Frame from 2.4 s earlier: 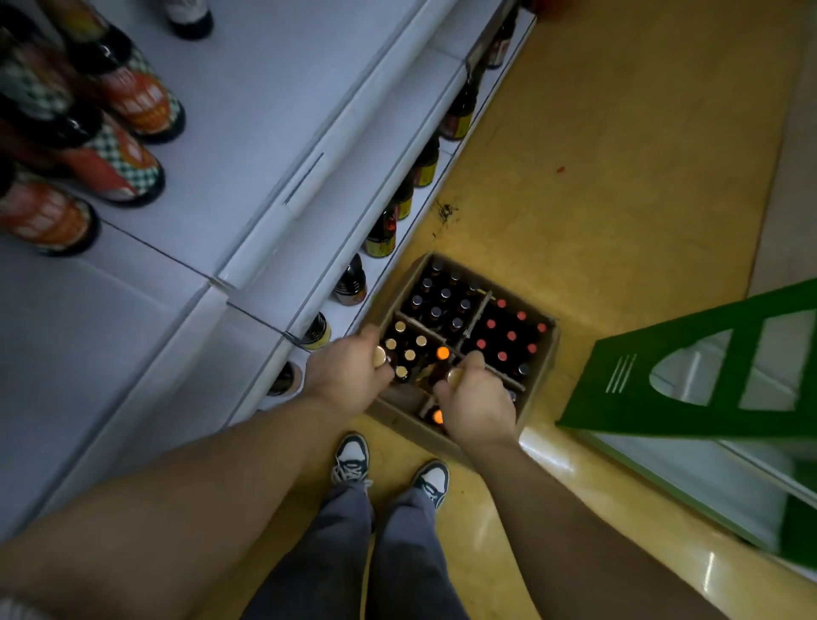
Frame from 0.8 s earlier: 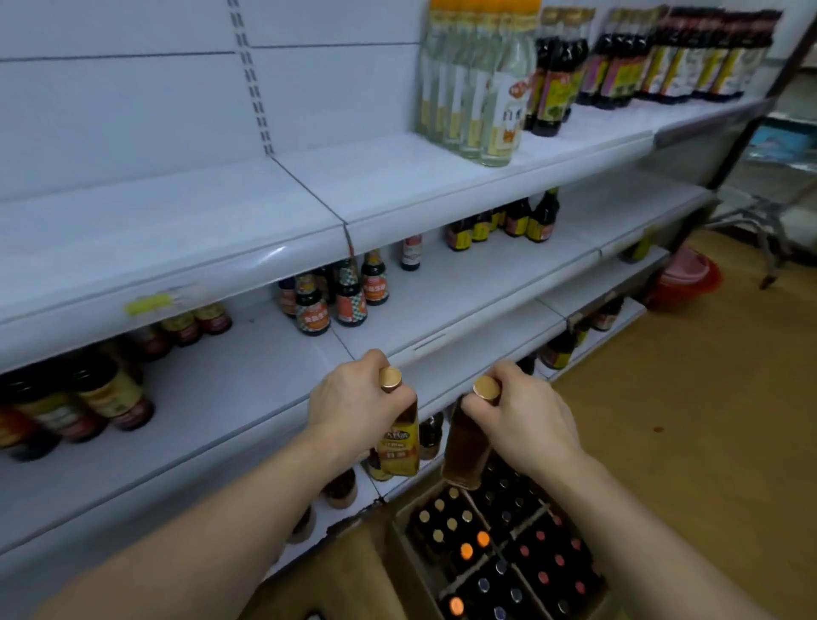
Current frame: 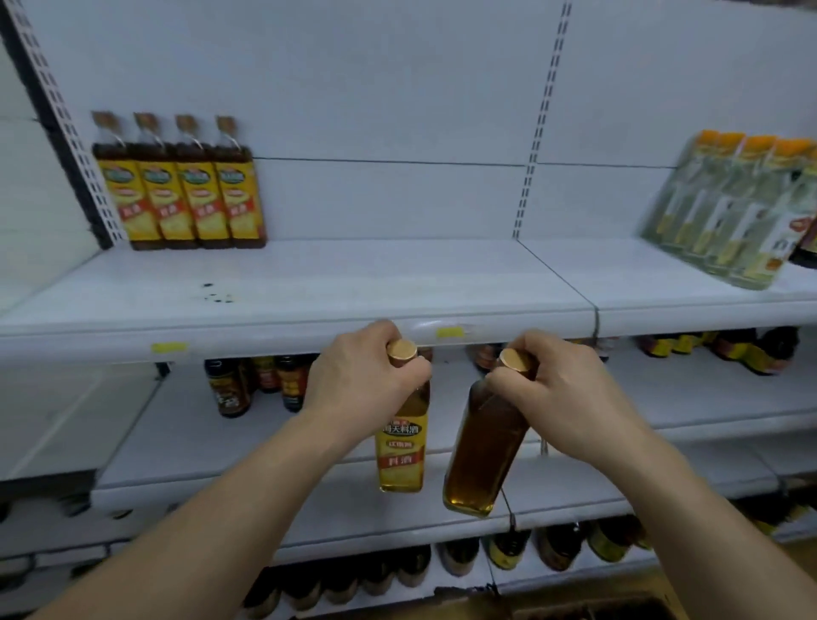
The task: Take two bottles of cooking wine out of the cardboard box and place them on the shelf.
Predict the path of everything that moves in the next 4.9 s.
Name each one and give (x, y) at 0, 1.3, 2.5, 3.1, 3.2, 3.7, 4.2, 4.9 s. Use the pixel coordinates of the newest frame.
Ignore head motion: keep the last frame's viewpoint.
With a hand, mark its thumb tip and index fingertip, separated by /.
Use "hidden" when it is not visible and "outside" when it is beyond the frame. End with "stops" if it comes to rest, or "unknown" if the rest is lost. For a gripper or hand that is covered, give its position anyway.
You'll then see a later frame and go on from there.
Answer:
yellow-label cooking wine bottle: (402, 428) (30, 236) (22, 198) (27, 197) (43, 204) (50, 207) (51, 206) (67, 207)
yellow-label cooking wine bottle: (489, 437) (144, 218) (78, 188) (76, 189) (73, 187) (90, 194) (62, 184) (97, 194)
left hand: (422, 357)/(403, 357) (46, 105)/(25, 124) (55, 132)/(42, 137) (67, 199)/(75, 184) (85, 231)/(86, 208) (82, 241)/(92, 221) (84, 241)/(92, 224) (93, 243)/(93, 231)
right hand: (491, 374)/(510, 377) (148, 86)/(157, 110) (104, 139)/(119, 147) (87, 143)/(132, 150) (84, 143)/(127, 153) (110, 159)/(131, 158) (90, 168)/(118, 150) (138, 234)/(155, 216)

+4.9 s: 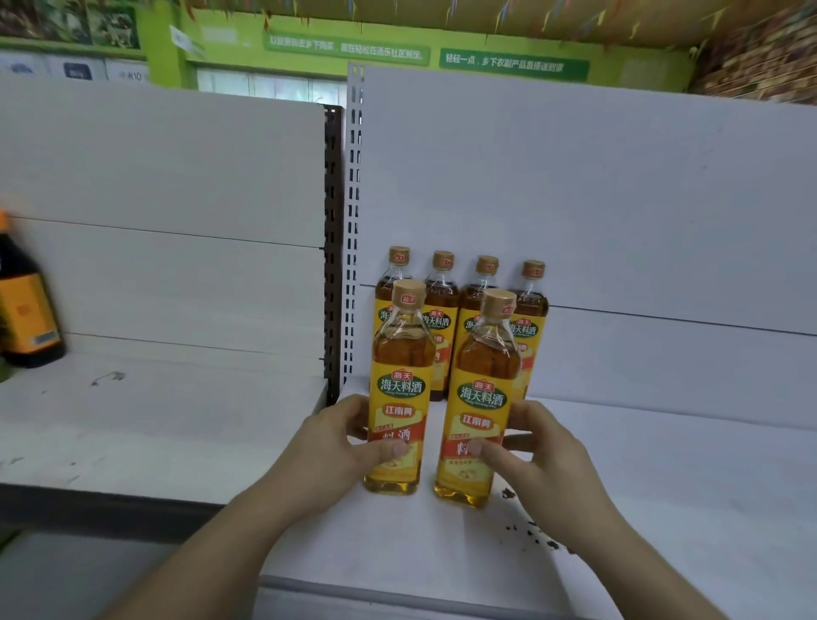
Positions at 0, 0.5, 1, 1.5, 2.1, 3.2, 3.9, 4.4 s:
yellow-label cooking wine bottle: (400, 394) (390, 374) (392, 359) (392, 345) (391, 339) (394, 341) hidden hidden
yellow-label cooking wine bottle: (479, 403) (450, 378) (441, 360) (438, 346) (434, 342) (443, 342) hidden hidden
left hand: (407, 438)/(392, 408) (397, 410)/(381, 386) (396, 392)/(387, 377) (396, 378)/(387, 369) (396, 370)/(388, 366) (476, 401)/(454, 387) outside unknown
right hand: (474, 437)/(489, 406) (449, 406)/(455, 384) (440, 387)/(442, 370) (440, 371)/(441, 360) (436, 369)/(441, 359) (552, 455)/(558, 453) outside unknown

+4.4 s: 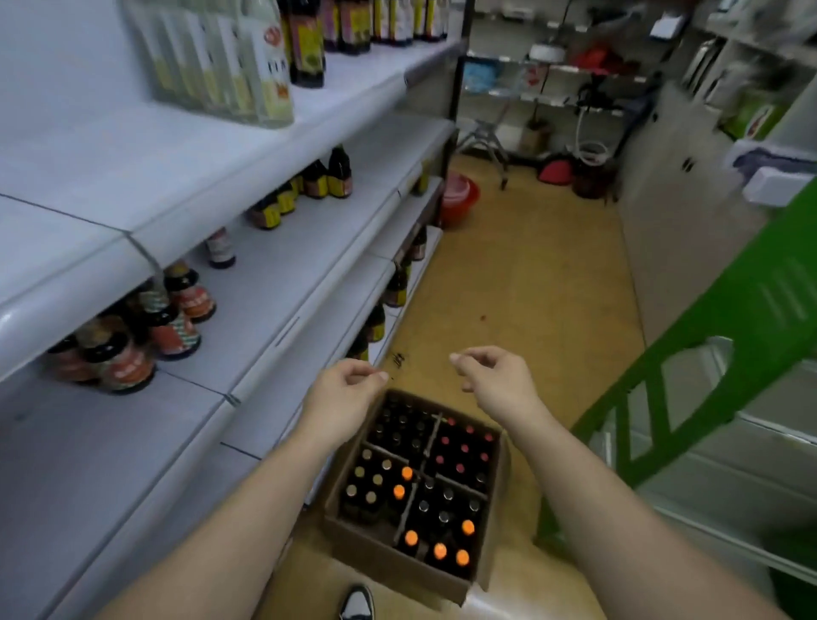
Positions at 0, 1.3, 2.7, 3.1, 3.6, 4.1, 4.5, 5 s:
yellow-label cooking wine bottle: (351, 492) (353, 490) (352, 494) (356, 479) (363, 457) (369, 430) (385, 421) (385, 418)
yellow-label cooking wine bottle: (370, 500) (371, 496) (377, 499) (383, 481) (394, 451) (402, 428) (424, 415) (435, 400)
left hand: (384, 367)/(379, 370) (360, 491)/(357, 478) (358, 494)/(357, 482) (363, 479)/(361, 469) (369, 459)/(367, 454) (377, 430)/(370, 424) (388, 408)/(378, 404) (385, 395)/(373, 396)
right hand: (450, 349)/(453, 356) (366, 499)/(373, 487) (372, 500)/(374, 492) (377, 483)/(380, 474) (387, 453)/(390, 447) (398, 422)/(403, 417) (417, 394)/(424, 388) (422, 368)/(435, 369)

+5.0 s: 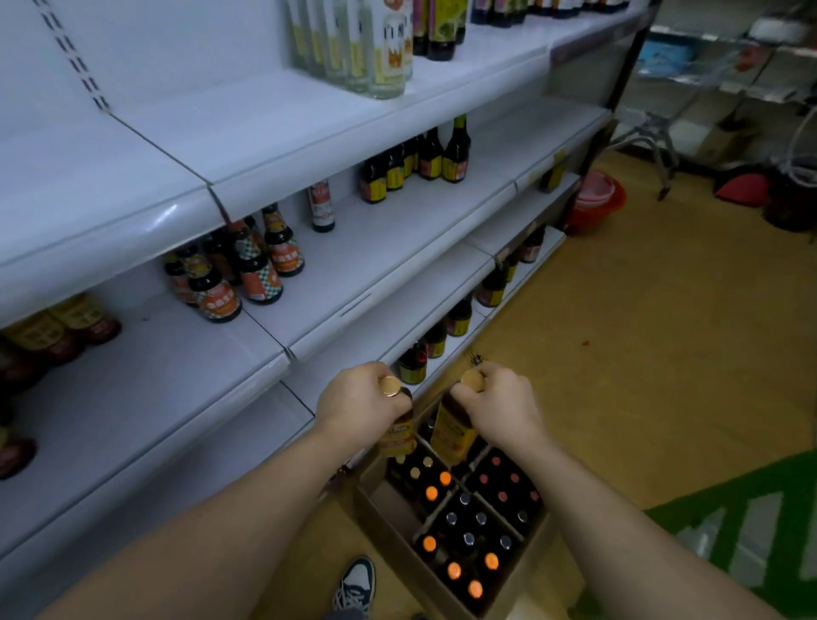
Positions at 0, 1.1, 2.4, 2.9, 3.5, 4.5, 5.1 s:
yellow-label cooking wine bottle: (396, 422) outside hidden hidden hidden hidden hidden
yellow-label cooking wine bottle: (457, 422) (144, 601) hidden hidden hidden hidden outside
left hand: (406, 398)/(394, 395) (15, 574)/outside unknown
right hand: (456, 382)/(472, 387) (125, 513)/(151, 504) unknown

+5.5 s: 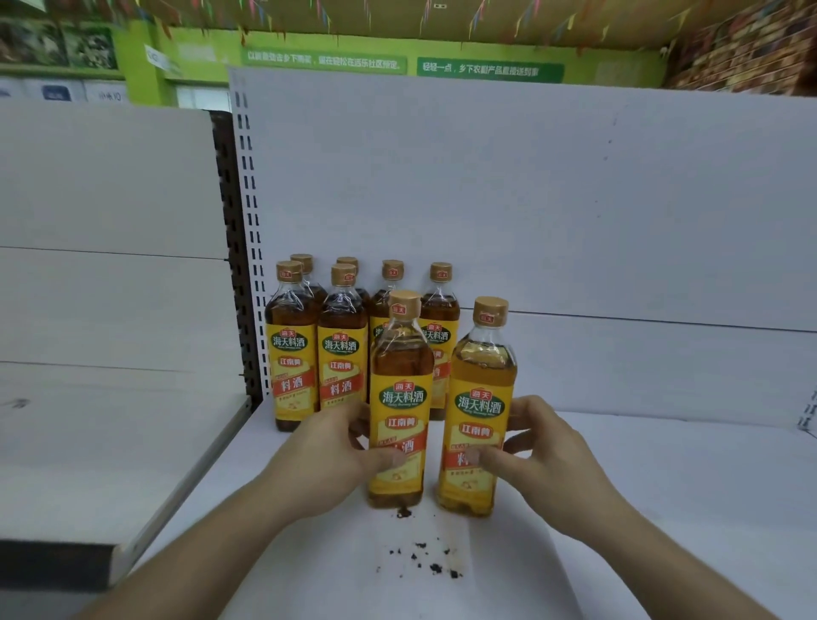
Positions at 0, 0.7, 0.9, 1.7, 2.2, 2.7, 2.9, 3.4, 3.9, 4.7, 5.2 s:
yellow-label cooking wine bottle: (400, 407) (393, 378) (392, 375) (391, 363) (391, 359) (389, 356) (389, 356) (387, 352) (387, 352) hidden hidden
yellow-label cooking wine bottle: (477, 413) (454, 384) (451, 379) (441, 367) (439, 363) (436, 362) (435, 361) (433, 357) (433, 357) hidden hidden
left hand: (406, 450)/(395, 419) (398, 413)/(383, 389) (397, 407)/(376, 389) (397, 394)/(372, 397) (394, 387)/(374, 402) (393, 386)/(373, 401) (392, 385)/(373, 399) (393, 408)/(380, 414) (440, 428)/(433, 436) unknown
right hand: (469, 445)/(491, 410) (454, 406)/(470, 381) (450, 399)/(466, 373) (440, 385)/(444, 369) (433, 383)/(437, 368) (430, 382)/(435, 370) (430, 380)/(433, 368) (431, 401)/(464, 393) (527, 458)/(536, 455) unknown

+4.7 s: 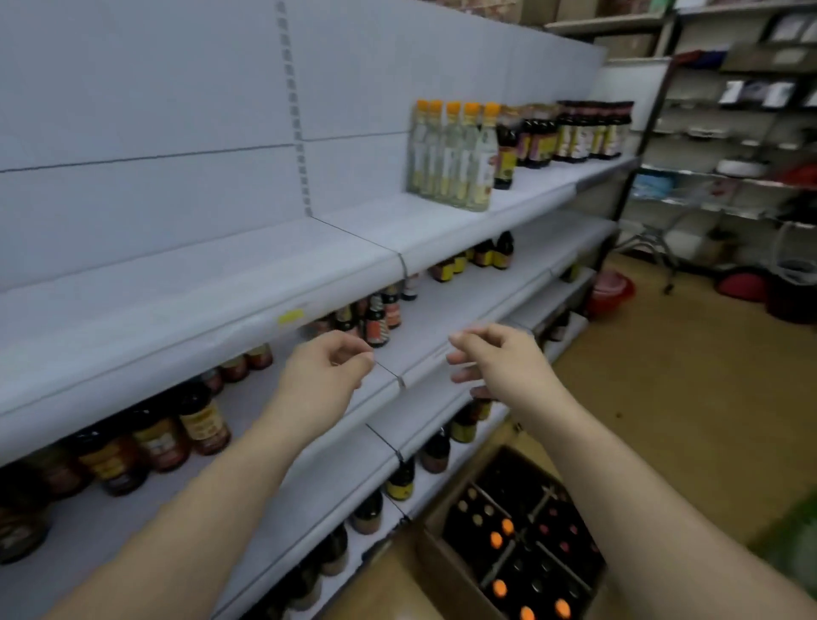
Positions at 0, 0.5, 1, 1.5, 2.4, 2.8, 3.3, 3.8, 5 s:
yellow-label cooking wine bottle: (462, 508) (462, 508) (462, 508) (462, 508) (459, 513) (459, 508) (462, 483) (474, 450) (466, 391)
yellow-label cooking wine bottle: (477, 520) (477, 520) (477, 520) (477, 520) (476, 519) (476, 509) (482, 483) (497, 447) (505, 374)
left hand: (370, 354)/(374, 358) (480, 404)/(480, 404) (476, 420)/(476, 418) (464, 496)/(461, 496) (460, 516)/(462, 504) (463, 505)/(460, 497) (466, 481)/(461, 475) (478, 447)/(469, 441) (467, 363)/(454, 358)
right hand: (453, 329)/(453, 338) (547, 391)/(549, 397) (502, 428)/(507, 430) (486, 509)/(488, 507) (472, 521)/(476, 517) (470, 510)/(475, 506) (478, 485)/(482, 479) (495, 446)/(500, 440) (496, 350)/(498, 344)

